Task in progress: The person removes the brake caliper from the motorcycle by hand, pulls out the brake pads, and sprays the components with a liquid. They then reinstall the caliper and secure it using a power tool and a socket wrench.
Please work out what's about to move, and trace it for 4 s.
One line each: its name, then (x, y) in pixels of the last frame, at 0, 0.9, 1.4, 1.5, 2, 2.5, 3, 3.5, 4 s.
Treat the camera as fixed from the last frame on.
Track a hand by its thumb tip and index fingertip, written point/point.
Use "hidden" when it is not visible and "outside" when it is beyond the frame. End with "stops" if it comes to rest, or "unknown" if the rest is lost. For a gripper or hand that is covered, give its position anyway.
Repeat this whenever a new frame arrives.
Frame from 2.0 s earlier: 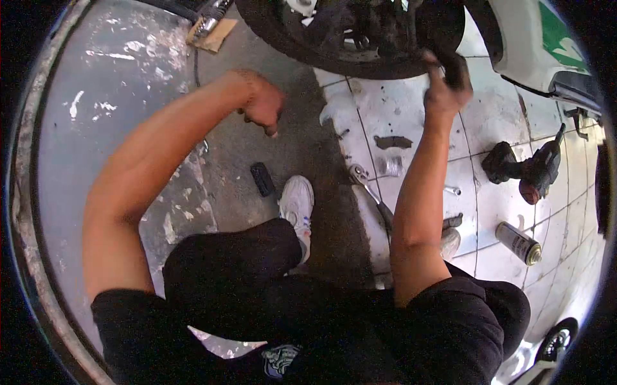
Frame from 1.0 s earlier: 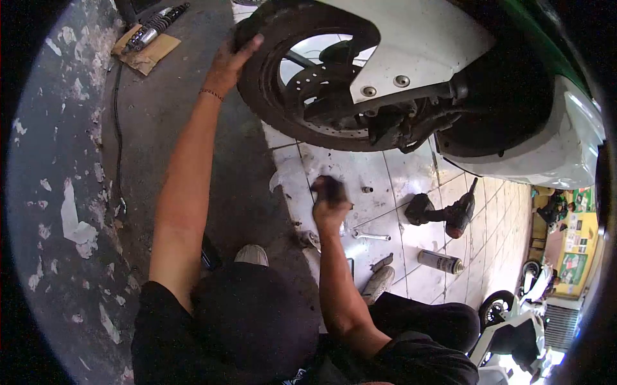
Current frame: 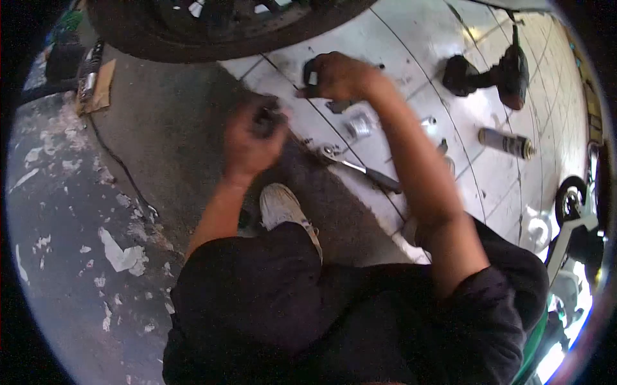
left hand: (287, 117)/(277, 104) (232, 154)/(224, 147) (158, 200)/(163, 200) (156, 213)/(161, 213) (193, 223)/(198, 221) (191, 201)/(191, 198) (217, 78)/(211, 68) outside outside
right hand: (300, 85)/(317, 72) (398, 172)/(394, 167) (217, 134)/(221, 132) (185, 142)/(189, 144) (64, 54)/(78, 56) (168, 105)/(178, 97) (339, 6)/outside outside (309, 1)/outside

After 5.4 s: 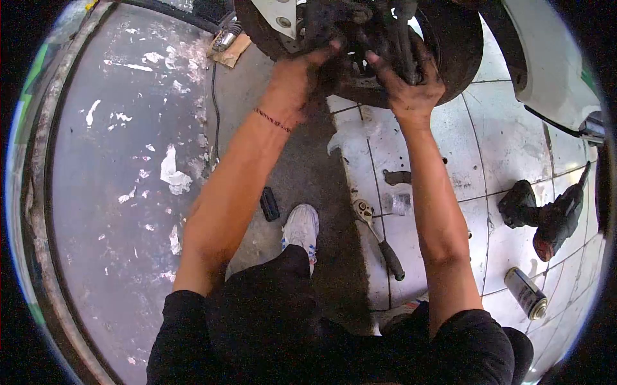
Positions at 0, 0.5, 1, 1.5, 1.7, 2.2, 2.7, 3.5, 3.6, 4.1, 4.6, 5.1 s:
black brake caliper: (388, 43) (382, 43) (389, 52) (397, 52) (392, 51) (383, 50) (384, 54) (381, 51) stops
left hand: (332, 41)/(342, 39) (328, 41)/(349, 45) (337, 41)/(348, 42) (338, 40)/(347, 42) (341, 39)/(346, 41) (330, 39)/(343, 39) (332, 39)/(353, 42) (331, 38)/(338, 41) (334, 41)/(336, 40) (339, 54)/(336, 48) (339, 57)/(335, 55) (337, 60)/(341, 50)
right hand: (369, 55)/(406, 30) (373, 60)/(409, 33) (395, 84)/(426, 61) (372, 78)/(409, 50) (368, 76)/(412, 56) (364, 81)/(408, 54) (368, 73)/(409, 51) (378, 81)/(411, 55) (384, 80)/(416, 59) (386, 89)/(431, 71) (496, 89)/(474, 96) (490, 93)/(471, 94)

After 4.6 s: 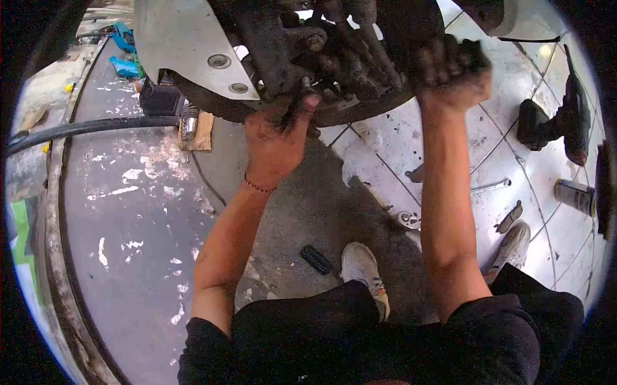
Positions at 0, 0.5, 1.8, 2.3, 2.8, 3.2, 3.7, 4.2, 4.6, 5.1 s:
motorcycle front wheel: (294, 53) (294, 53) (294, 53) (294, 53) (294, 53) (294, 53) (304, 105) (329, 107) (320, 89) (331, 77)
black brake caliper: (349, 65) (349, 65) (349, 65) (360, 73) (360, 77) (399, 67) stops
left hand: (317, 97)/(310, 96) (315, 101)/(311, 87) (297, 75)/(311, 73) (311, 79)/(316, 72) (301, 84)/(307, 80) (168, 102)/(177, 88) (197, 151)/(188, 135) (221, 186)/(202, 177) (319, 155)/(281, 136) (383, 113)/(313, 75)
right hand: (477, 43)/(463, 62) (472, 49)/(458, 61) (432, 113)/(431, 114) (336, 99)/(380, 48) (352, 106)/(382, 76) (377, 115)/(396, 107) (366, 113)/(372, 110) (381, 103)/(377, 96) (387, 103)/(385, 107) (469, 130)/(466, 139)

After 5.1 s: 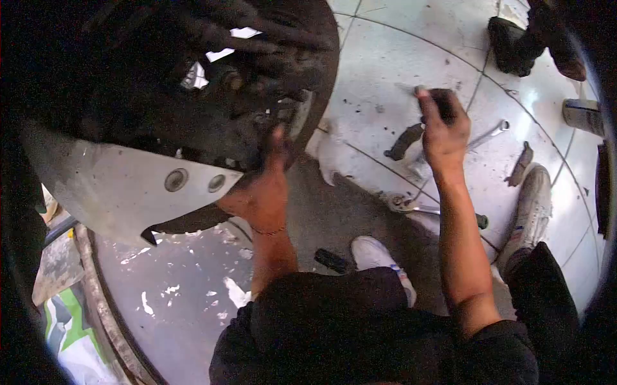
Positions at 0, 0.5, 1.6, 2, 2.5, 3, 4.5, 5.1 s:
aerosol spray can with red straw: (583, 116) (583, 116) hidden (468, 173) (389, 141) (384, 137) (380, 130) (383, 129)
motorcycle front wheel: (227, 116) (228, 107) (230, 121) (223, 117) (228, 122) (226, 126) stops
left hand: (284, 126)/(203, 129) (272, 148)/(211, 138) (256, 172)/(227, 169) (250, 170)/(228, 169) (255, 169)/(234, 171) (254, 172)/(240, 169) (255, 172)/(236, 171) (256, 173)/(234, 170)
right hand: (417, 88)/(421, 99) (268, 148)/(283, 130) unknown

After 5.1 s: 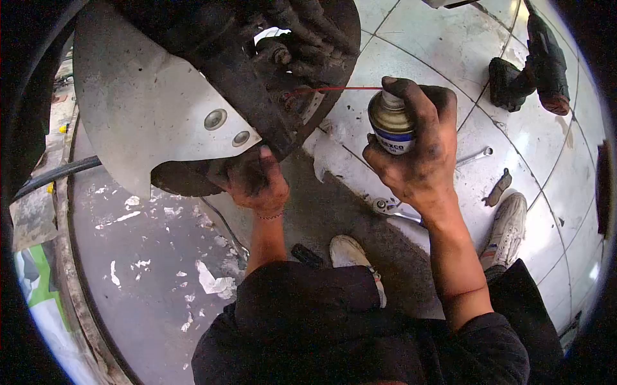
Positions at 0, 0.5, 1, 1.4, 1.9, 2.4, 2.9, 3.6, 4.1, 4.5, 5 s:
aerosol spray can with red straw: (393, 121) (417, 118) (576, 167) (565, 157) stops
black and red cordless impact wrench: (540, 68) (540, 68) (540, 68) (540, 68) (545, 72) (558, 171) (386, 232) (361, 209) (422, 200) (454, 203) (466, 169)
motorcycle front wheel: (253, 98) (254, 97) (255, 96) (253, 96) (262, 91) (263, 106) stops
long dark socket: (529, 7) (529, 7) (529, 7) (529, 7) (545, 25) (566, 55) (302, 136) (285, 121) (318, 149) (346, 153) (387, 135)
left hand: (269, 146)/(249, 140) (267, 146)/(251, 147) (256, 151)/(244, 146) (259, 147)/(239, 147) (256, 158)/(246, 157) (380, 199)/(380, 173) (323, 133)/(351, 123) (297, 123)/(331, 105) (306, 146)/(341, 133) (335, 150)/(354, 137) (339, 197)/(331, 190)
right hand: (387, 140)/(395, 80) (401, 136)/(430, 80) unknown

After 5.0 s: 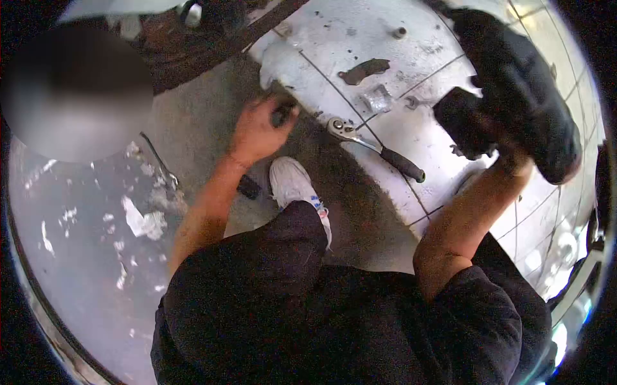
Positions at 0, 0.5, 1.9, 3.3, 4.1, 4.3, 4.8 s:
black and red cordless impact wrench: (516, 96) (488, 116) (460, 107) (356, 86) (347, 74) (345, 73) (340, 67)
motorcycle front wheel: (193, 29) (193, 29) (193, 29) (193, 29) outside (213, 2) outside
long dark socket: (436, 6) (394, 42) (356, 112) hidden hidden hidden hidden
short metal socket: hidden hidden (377, 7) outside outside stops
left hand: (291, 107)/(281, 99) (426, 59)/(417, 13) outside (195, 59)/(166, 48) (76, 99)/(81, 84) (80, 100)/(83, 88) (98, 88)/(83, 86)
right hand: (498, 108)/(513, 71) (526, 128)/(532, 113) (433, 150)/(446, 100) (330, 106)/(329, 67) (319, 101)/(318, 59) (310, 96)/(310, 56) (314, 85)/(317, 58)

